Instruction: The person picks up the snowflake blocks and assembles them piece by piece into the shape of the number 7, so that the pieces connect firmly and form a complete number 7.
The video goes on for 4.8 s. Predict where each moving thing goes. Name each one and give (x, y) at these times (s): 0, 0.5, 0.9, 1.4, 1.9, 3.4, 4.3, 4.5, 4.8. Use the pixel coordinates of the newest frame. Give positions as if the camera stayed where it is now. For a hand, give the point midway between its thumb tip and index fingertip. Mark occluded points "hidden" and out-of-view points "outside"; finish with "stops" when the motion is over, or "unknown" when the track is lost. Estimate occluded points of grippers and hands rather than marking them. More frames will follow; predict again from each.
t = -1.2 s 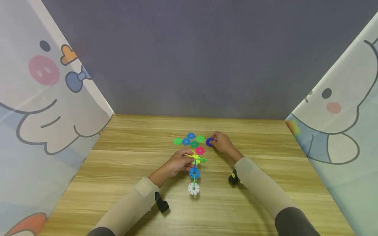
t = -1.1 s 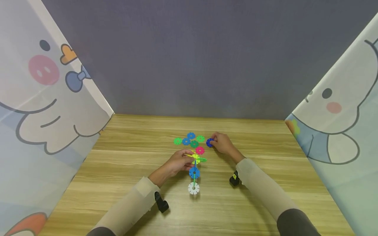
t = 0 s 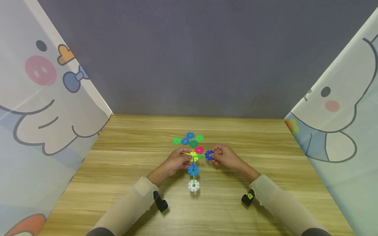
multicolored snowflake block assembly: (194, 170) (193, 169) (194, 170) (194, 171) (194, 170) (190, 174) (176, 175) (172, 175) (171, 176)
dark blue snowflake block: (210, 155) (209, 156) (208, 156) (207, 157) (205, 155) (200, 159) (188, 159) (184, 160) (183, 160)
left hand: (192, 158) (191, 157) (192, 157) (192, 157) (191, 157) (201, 162) (187, 163) (184, 163) (182, 163)
right hand: (211, 157) (210, 158) (209, 158) (209, 158) (207, 157) (202, 161) (197, 155) (194, 154) (192, 155)

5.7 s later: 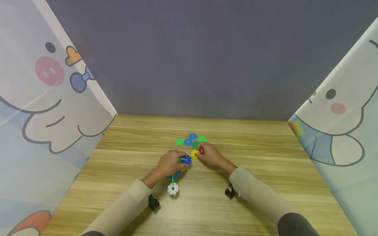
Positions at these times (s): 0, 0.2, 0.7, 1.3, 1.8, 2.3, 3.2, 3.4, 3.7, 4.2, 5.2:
pink snowflake block: (201, 150) (201, 150) (201, 150) (201, 150) (201, 150) (201, 150) (201, 150) (201, 150) (202, 150) (203, 151) (206, 157)
right hand: (197, 157) (198, 157) (200, 160) (200, 162) (200, 161) (199, 162) (203, 154) (202, 152) (202, 154) (203, 153) (206, 157)

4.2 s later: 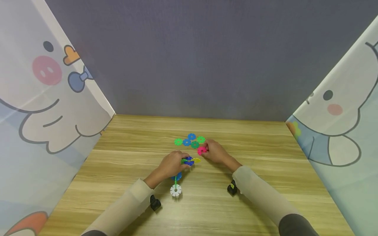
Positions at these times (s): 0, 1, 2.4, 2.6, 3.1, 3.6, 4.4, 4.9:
left hand: (189, 165) (189, 164) (190, 163) (190, 163) (190, 163) (191, 162) (192, 159) (198, 160)

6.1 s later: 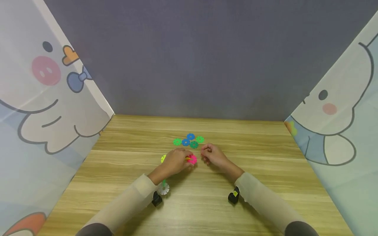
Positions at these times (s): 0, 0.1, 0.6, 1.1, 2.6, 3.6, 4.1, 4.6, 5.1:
light green snowflake block: (200, 140) (200, 140) (200, 140) (200, 140) (202, 139) (200, 154) stops
right hand: (201, 153) (201, 151) (202, 142) (202, 141) (202, 141) (199, 159) (199, 162) (197, 161) (197, 159)

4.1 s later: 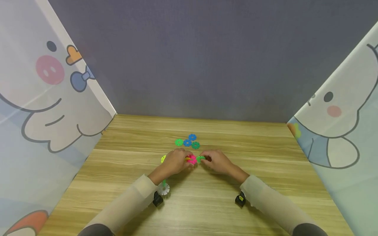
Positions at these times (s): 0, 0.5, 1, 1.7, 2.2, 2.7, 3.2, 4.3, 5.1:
dark green snowflake block: (196, 146) (196, 146) (196, 146) (196, 146) (196, 146) (196, 146) (196, 144) (197, 145) (202, 151)
right hand: (200, 163) (198, 162) (198, 161) (199, 161) (199, 155) (198, 148) (196, 145) (197, 146) (202, 152)

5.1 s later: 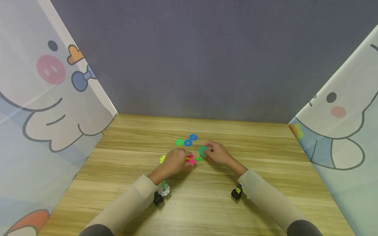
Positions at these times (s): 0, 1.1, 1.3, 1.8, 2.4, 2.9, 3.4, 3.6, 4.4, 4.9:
multicolored snowflake block assembly: (165, 175) (166, 175) (166, 176) (166, 176) (164, 171) (158, 167) (156, 168) (156, 169) (151, 173) (147, 173)
dark blue snowflake block: hidden hidden hidden hidden hidden (171, 153) (170, 156) (170, 157) (164, 159) (160, 159)
dark green snowflake block: (203, 151) (205, 156) (205, 157) (203, 156) (204, 157) (199, 157) (198, 159) (198, 159) (192, 159) (188, 160)
right hand: (203, 152) (205, 158) (205, 159) (204, 159) (204, 159) (200, 160) (198, 163) (197, 163) (194, 162) (197, 149)

